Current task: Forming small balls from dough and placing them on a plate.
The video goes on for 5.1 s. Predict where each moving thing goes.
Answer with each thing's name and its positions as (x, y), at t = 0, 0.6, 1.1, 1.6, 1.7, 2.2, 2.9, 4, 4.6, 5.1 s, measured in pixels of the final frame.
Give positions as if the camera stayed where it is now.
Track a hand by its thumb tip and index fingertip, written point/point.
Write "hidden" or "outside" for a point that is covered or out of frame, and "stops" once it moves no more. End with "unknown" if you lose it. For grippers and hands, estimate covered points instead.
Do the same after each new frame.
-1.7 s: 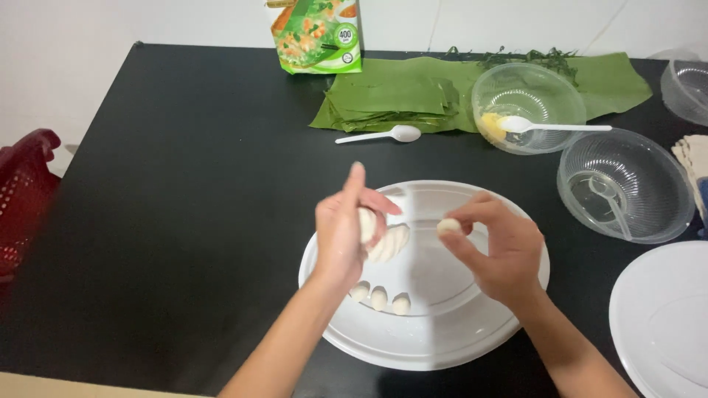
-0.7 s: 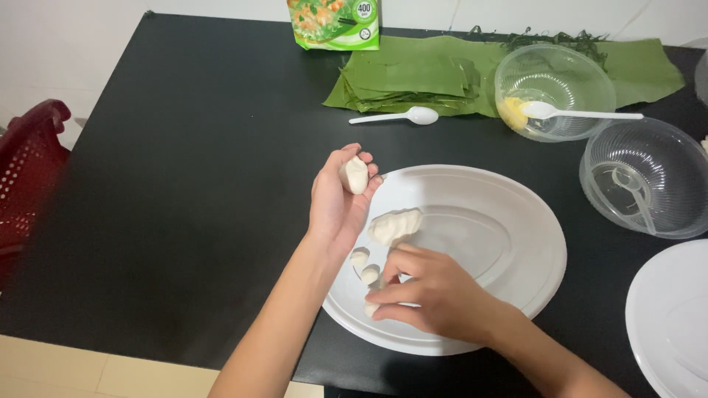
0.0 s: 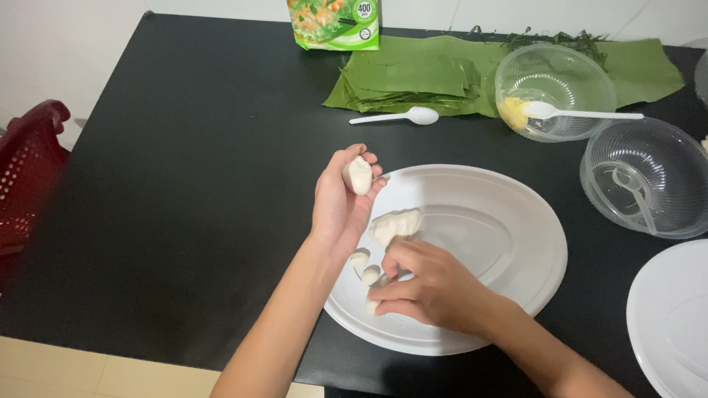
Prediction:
large lump of white dough: (357, 176) (418, 225) (425, 239) (425, 242) (426, 241) (434, 235) (432, 233) (412, 220) (407, 223) (419, 240)
small white dough ball: hidden hidden hidden hidden hidden hidden (471, 233) (501, 183) hidden hidden
left hand: (359, 149)/(364, 149) (388, 160)/(435, 154) (418, 176)/(468, 201) (408, 170)/(464, 203) (417, 175)/(466, 205) (438, 191)/(456, 234) (428, 186)/(453, 187) (432, 175)/(450, 200) (429, 182)/(452, 196) (453, 193)/(467, 206)
right hand: (373, 307)/(378, 296) (420, 265)/(451, 225) (410, 261)/(433, 241) (428, 235)/(445, 244) (430, 233)/(447, 246) (447, 219)/(449, 250) (505, 218)/(476, 246) (509, 168)/(488, 182) (530, 167)/(520, 203) (492, 197)/(478, 154)

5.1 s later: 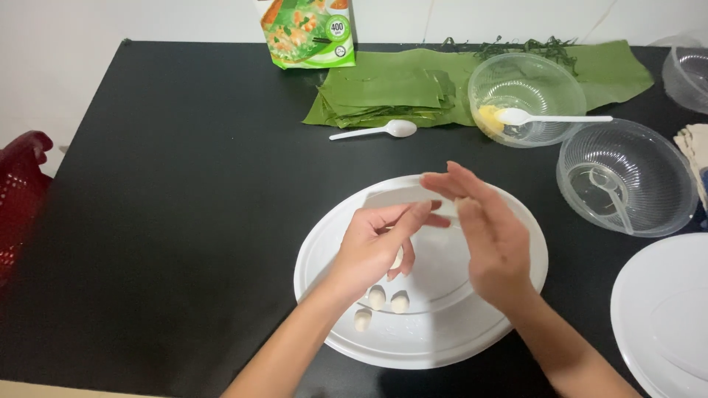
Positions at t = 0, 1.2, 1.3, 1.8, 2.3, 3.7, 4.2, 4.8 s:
large lump of white dough: (396, 256) (396, 260) (395, 260) (394, 258) (397, 259) (394, 261) (389, 244) (398, 241)
small white dough ball: hidden (442, 231) (439, 231) (435, 234) (425, 226) (442, 233) (412, 206) (414, 207)
left hand: (426, 209)/(441, 220) (437, 234)/(445, 213) (434, 235)/(440, 213) (424, 221)/(433, 228) (429, 231)/(439, 228) (429, 228)/(441, 219) (407, 196)/(426, 197) (409, 196)/(430, 202)
right hand: (463, 211)/(447, 170) (424, 233)/(431, 211) (426, 232)/(431, 210) (421, 235)/(425, 203) (420, 243)/(416, 214) (434, 234)/(427, 220) (481, 205)/(469, 186) (408, 247)/(399, 237)

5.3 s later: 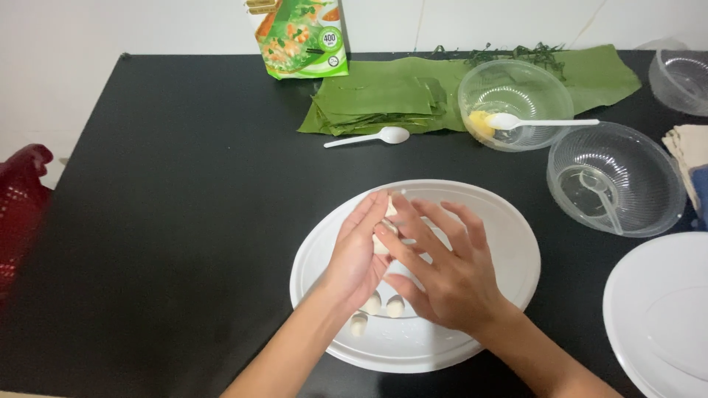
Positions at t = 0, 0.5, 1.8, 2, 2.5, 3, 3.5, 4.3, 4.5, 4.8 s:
large lump of white dough: (382, 241) (391, 244) (393, 262) (400, 265) (396, 261) (392, 267) (396, 265) (389, 262) stops
small white dough ball: (389, 207) (422, 223) (430, 238) (432, 242) (431, 240) (430, 239) (433, 233) (426, 225) (432, 236) (428, 238)
left hand: (381, 196)/(397, 195) (421, 212)/(430, 230) (422, 226)/(433, 251) (426, 226)/(430, 258) (427, 222)/(421, 269) (423, 227)/(431, 258) (428, 228)/(433, 269) (418, 217)/(432, 239) (425, 227)/(431, 245) (423, 226)/(428, 247)
right hand: (390, 276)/(385, 230) (419, 237)/(417, 202) (437, 248)/(428, 224) (422, 247)/(418, 224) (418, 239)/(411, 219) (417, 245)/(418, 218) (419, 240)/(423, 216) (425, 244)/(421, 210) (424, 245)/(417, 217) (421, 243)/(419, 215)

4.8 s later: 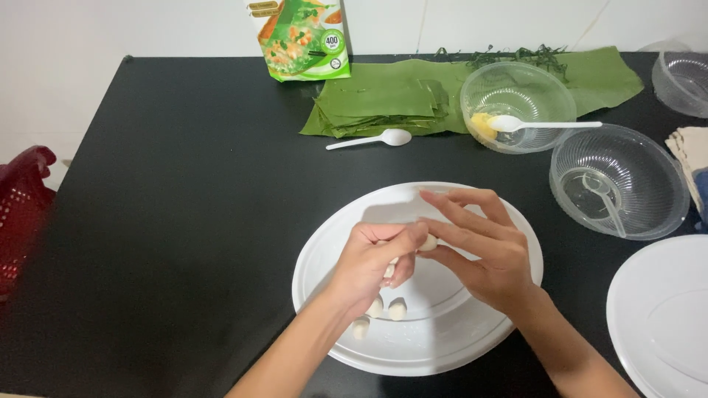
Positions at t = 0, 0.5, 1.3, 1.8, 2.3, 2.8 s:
large lump of white dough: (389, 265) (388, 266) (386, 272) (380, 246) (395, 265) (382, 249)
small white dough ball: (427, 241) (429, 237) (432, 253) (416, 225) (432, 237) (423, 229)
left hand: (422, 228)/(427, 250) (420, 227)/(426, 257) (428, 242)/(434, 256) (429, 234)/(420, 219) (431, 243)/(432, 225) (426, 230)/(430, 220)
right hand: (420, 246)/(418, 218) (417, 254)/(415, 220) (416, 255)/(415, 237) (442, 233)/(446, 227) (433, 228)/(444, 252) (480, 206)/(463, 237)

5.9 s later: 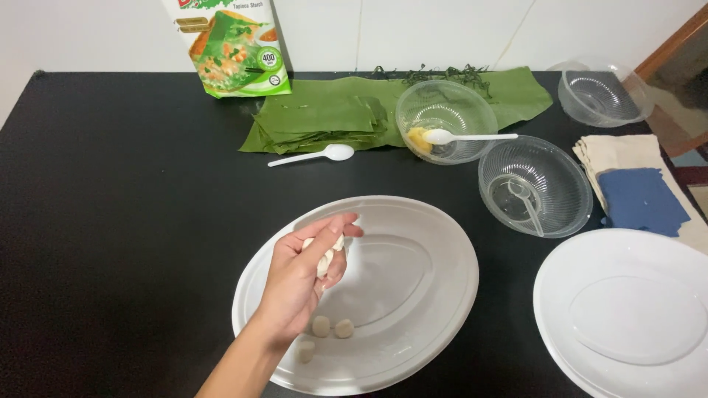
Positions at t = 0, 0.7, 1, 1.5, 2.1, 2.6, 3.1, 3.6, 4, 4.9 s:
large lump of white dough: (324, 259) (323, 266) (318, 255) (320, 265) (323, 269) (310, 265) (239, 214) (258, 212) (257, 210) (341, 276)
small white dough ball: (337, 240) (350, 241) (346, 244) (354, 252) hidden hidden (311, 316) (272, 348) (282, 350) (282, 350)
left hand: (336, 218)/(360, 217) (347, 224)/(363, 211) (362, 246)/(357, 217) (361, 252)/(371, 240) (363, 257)/(369, 262) (348, 236)/(353, 239) (233, 200)/(232, 182) (249, 192)/(256, 189) (235, 187)/(265, 183) (330, 229)/(366, 234)
right hand: (293, 395)/(287, 386) (351, 250)/(346, 231) (350, 248)/(352, 234) (355, 256)/(353, 240) (350, 273)/(343, 246) (335, 261)/(337, 240) (302, 334)/(298, 314) (258, 351)/(262, 346) (323, 278)/(314, 287) (328, 300)/(355, 273)

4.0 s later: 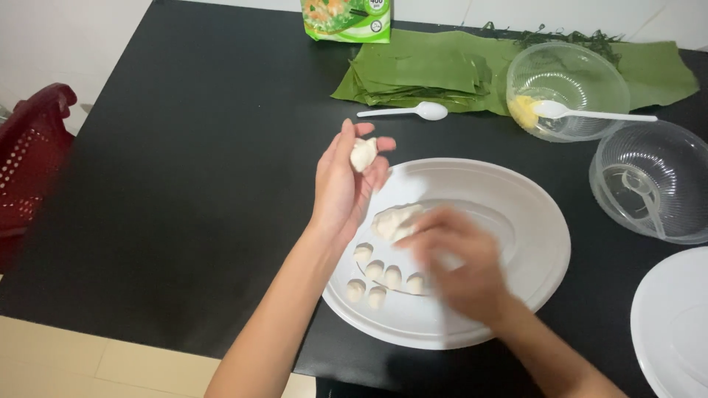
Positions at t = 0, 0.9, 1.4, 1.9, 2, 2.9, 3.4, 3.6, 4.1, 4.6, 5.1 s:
large lump of white dough: (363, 154) (445, 234) (444, 238) (425, 213) (426, 213) (430, 229) (430, 231) (423, 222) (427, 237) (432, 220) (439, 218)
small piece of white dough: hidden hidden hidden hidden hidden (455, 211) (441, 214) (440, 209) (448, 208) (448, 200) (447, 210)
left hand: (348, 126)/(375, 127) (451, 181)/(479, 196) (448, 187)/(484, 197) (443, 178)/(455, 198) (442, 177)/(442, 209) (425, 167)/(460, 216) (441, 181)/(455, 168) (415, 162)/(452, 163) (402, 170)/(463, 230) (428, 172)/(461, 190) (436, 174)/(464, 196)
right hand: (427, 232)/(414, 239) (428, 255)/(453, 236) (466, 229)/(467, 247) (511, 173)/(490, 188) (508, 175)/(497, 194) (444, 223)/(445, 187) (452, 233)/(450, 191) (450, 221)/(442, 195) (459, 203)/(442, 209) (464, 197)/(459, 193) (457, 201)/(451, 212)

